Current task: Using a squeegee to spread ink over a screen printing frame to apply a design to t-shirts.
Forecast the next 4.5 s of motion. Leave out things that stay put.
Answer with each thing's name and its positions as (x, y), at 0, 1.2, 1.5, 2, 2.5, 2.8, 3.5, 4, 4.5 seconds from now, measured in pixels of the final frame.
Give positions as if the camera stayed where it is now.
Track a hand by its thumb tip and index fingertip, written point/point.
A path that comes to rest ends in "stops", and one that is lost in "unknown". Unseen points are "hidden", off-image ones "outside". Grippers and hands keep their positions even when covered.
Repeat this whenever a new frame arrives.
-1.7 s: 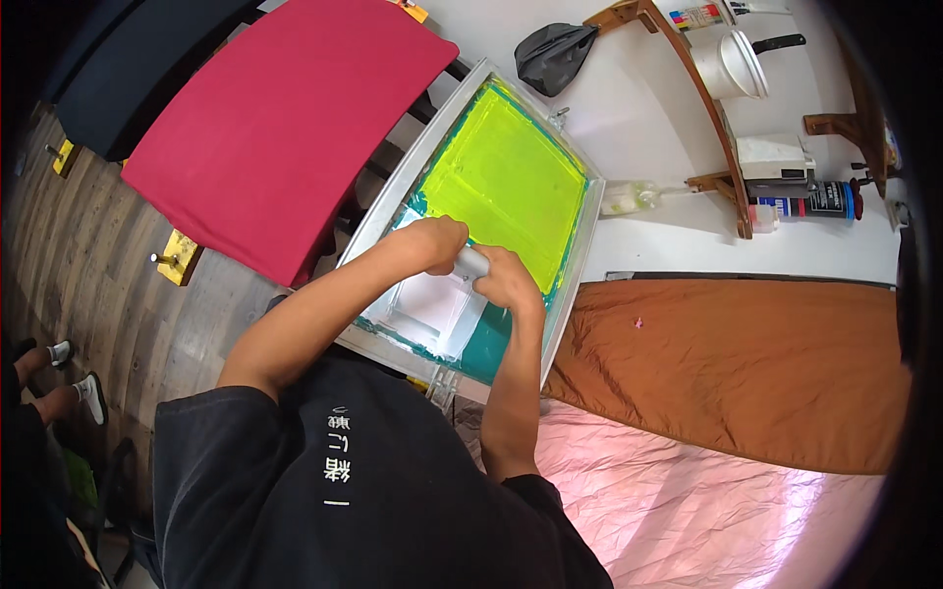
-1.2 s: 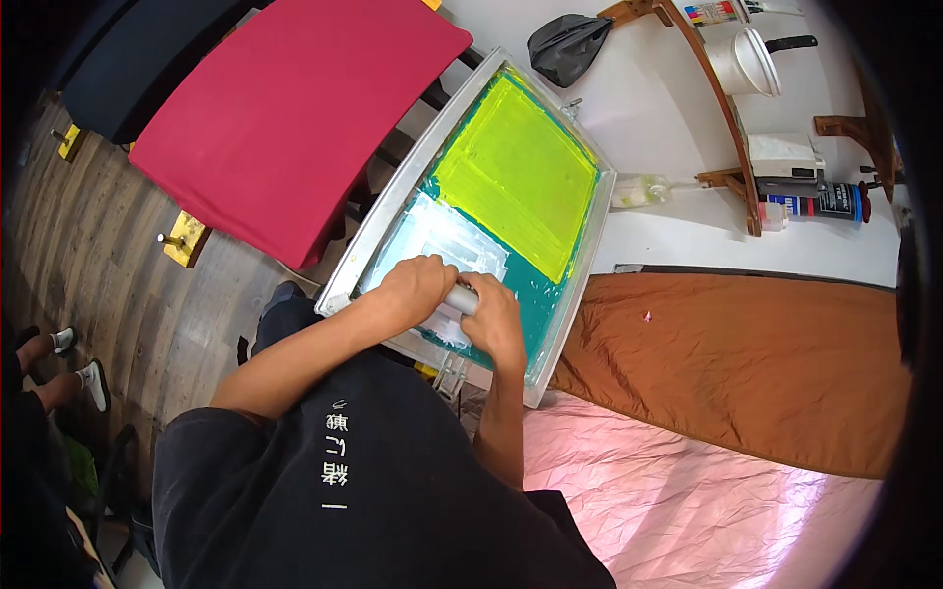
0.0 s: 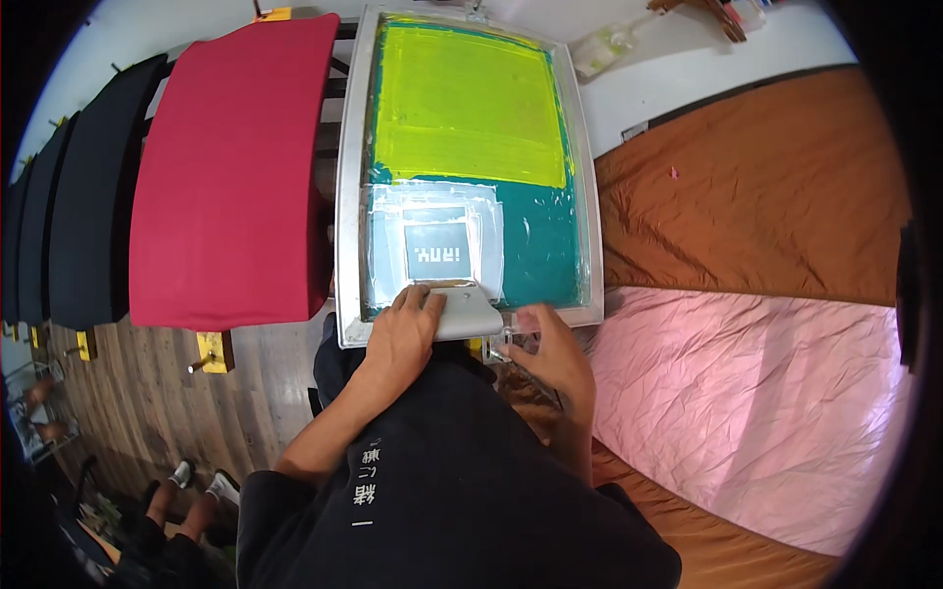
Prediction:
left hand: (419, 326)/(439, 298) (420, 317)/(434, 283) (417, 316)/(429, 285) (411, 324)/(425, 291) (412, 317)/(420, 289) (415, 316)/(423, 287) stops
right hand: (504, 348)/(522, 315) (492, 341)/(508, 354) (489, 340)/(501, 355) (485, 343)/(490, 356) (482, 338)/(484, 346) (486, 337)/(487, 345) stops

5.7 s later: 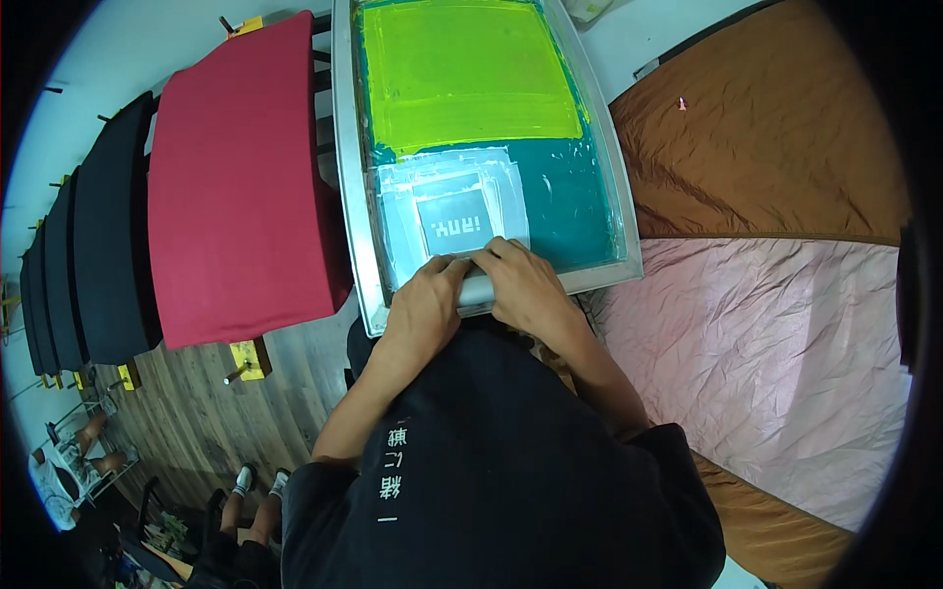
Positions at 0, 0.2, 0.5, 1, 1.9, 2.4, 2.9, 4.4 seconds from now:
grey metal squeegee: (471, 284) (473, 275) (467, 218) (474, 247) (426, 191) (475, 279) (484, 218) (456, 188)
left hand: (441, 292)/(462, 262) (443, 286)/(457, 269) (437, 231)/(456, 209) (435, 262)/(456, 233) (402, 209)/(415, 186) (448, 291)/(463, 265) (451, 228)/(468, 211) (427, 206)/(442, 183)
right hand: (500, 288)/(480, 254) (506, 274)/(489, 261) (501, 226)/(483, 211) (502, 251)/(484, 234) (467, 199)/(449, 186) (506, 271)/(491, 260) (515, 224)/(495, 207) (490, 202)/(474, 191)

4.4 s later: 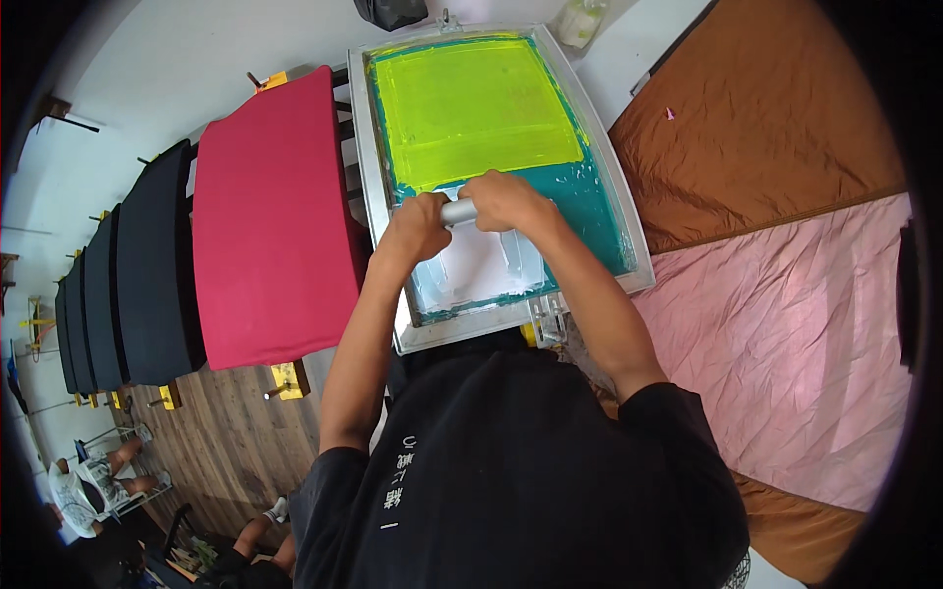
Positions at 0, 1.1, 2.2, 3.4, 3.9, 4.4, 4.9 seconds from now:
grey metal squeegee: (457, 214) (464, 226) (529, 303) (546, 306) (518, 286) (503, 265) (485, 235)
left hand: (433, 229)/(445, 210) (441, 243)/(450, 225) (505, 319)/(522, 287) (526, 341)/(541, 293) (503, 299)/(512, 276) (476, 295)/(494, 255) (465, 248)/(480, 220)
right hand: (486, 223)/(473, 215) (492, 234)/(475, 222) (551, 306)/(540, 290) (604, 352)/(605, 345) (542, 286)/(533, 276) (522, 273)/(509, 257) (510, 234)/(496, 222)

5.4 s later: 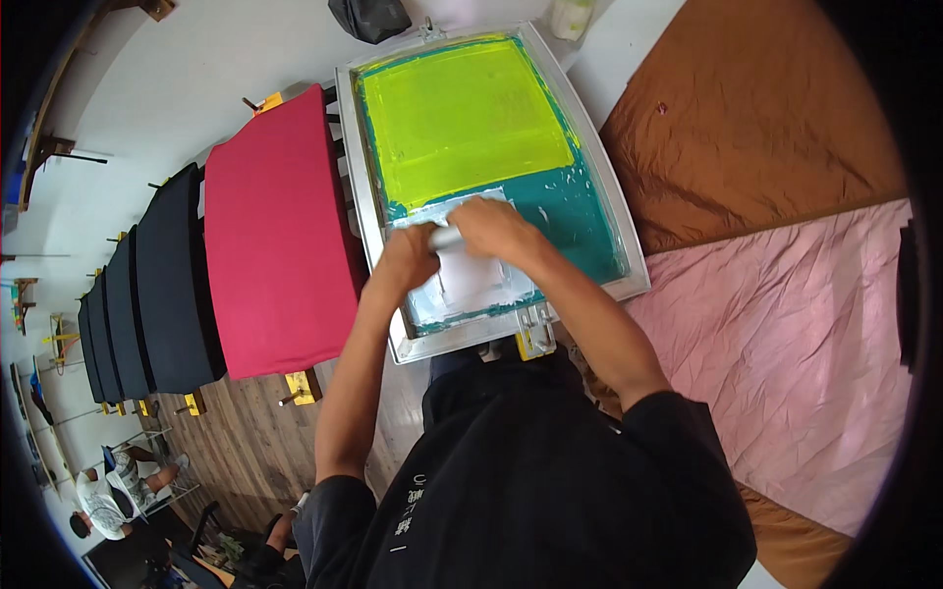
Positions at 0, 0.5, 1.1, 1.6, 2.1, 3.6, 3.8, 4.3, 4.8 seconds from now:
grey metal squeegee: (445, 239) (465, 286) (453, 258) (443, 252) (444, 240) (465, 358) (475, 380) (490, 356) (490, 356)
left hand: (426, 258)/(436, 239) (446, 288)/(461, 267) (436, 273)/(450, 253) (415, 273)/(427, 254) (429, 279)/(420, 258) (438, 415)/(444, 401) (464, 437)/(460, 416) (499, 424)/(467, 367) (386, 352)/(366, 350)
right hand: (475, 244)/(464, 237) (490, 275)/(478, 265) (480, 260)/(467, 250) (464, 263)/(450, 251) (472, 272)/(467, 255) (487, 419)/(472, 399) (494, 430)/(476, 406) (558, 395)/(556, 334) (650, 267)/(653, 270)

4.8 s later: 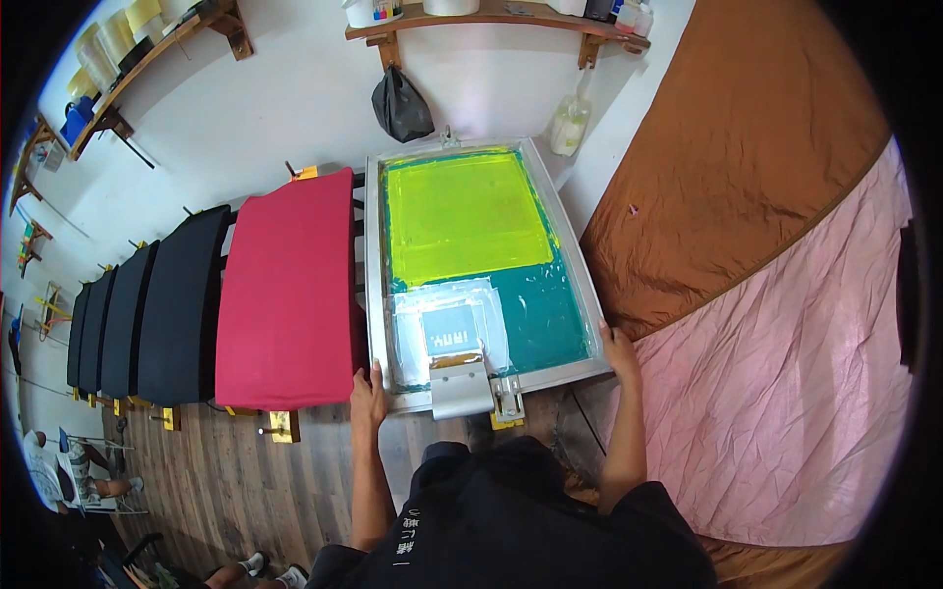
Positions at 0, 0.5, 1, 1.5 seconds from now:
grey metal squeegee: (460, 386) (452, 396) (357, 423) (220, 409)
aluminium screen printing frame: (477, 268) (479, 269) (448, 278) (327, 273)
left hand: (375, 360)/(357, 367) (350, 359)/(364, 377) (246, 364)/(272, 389) (144, 369)/(169, 387)
right hand: (602, 323)/(609, 332) (609, 319)/(605, 343) (561, 370)/(551, 392) (356, 350)/(371, 367)

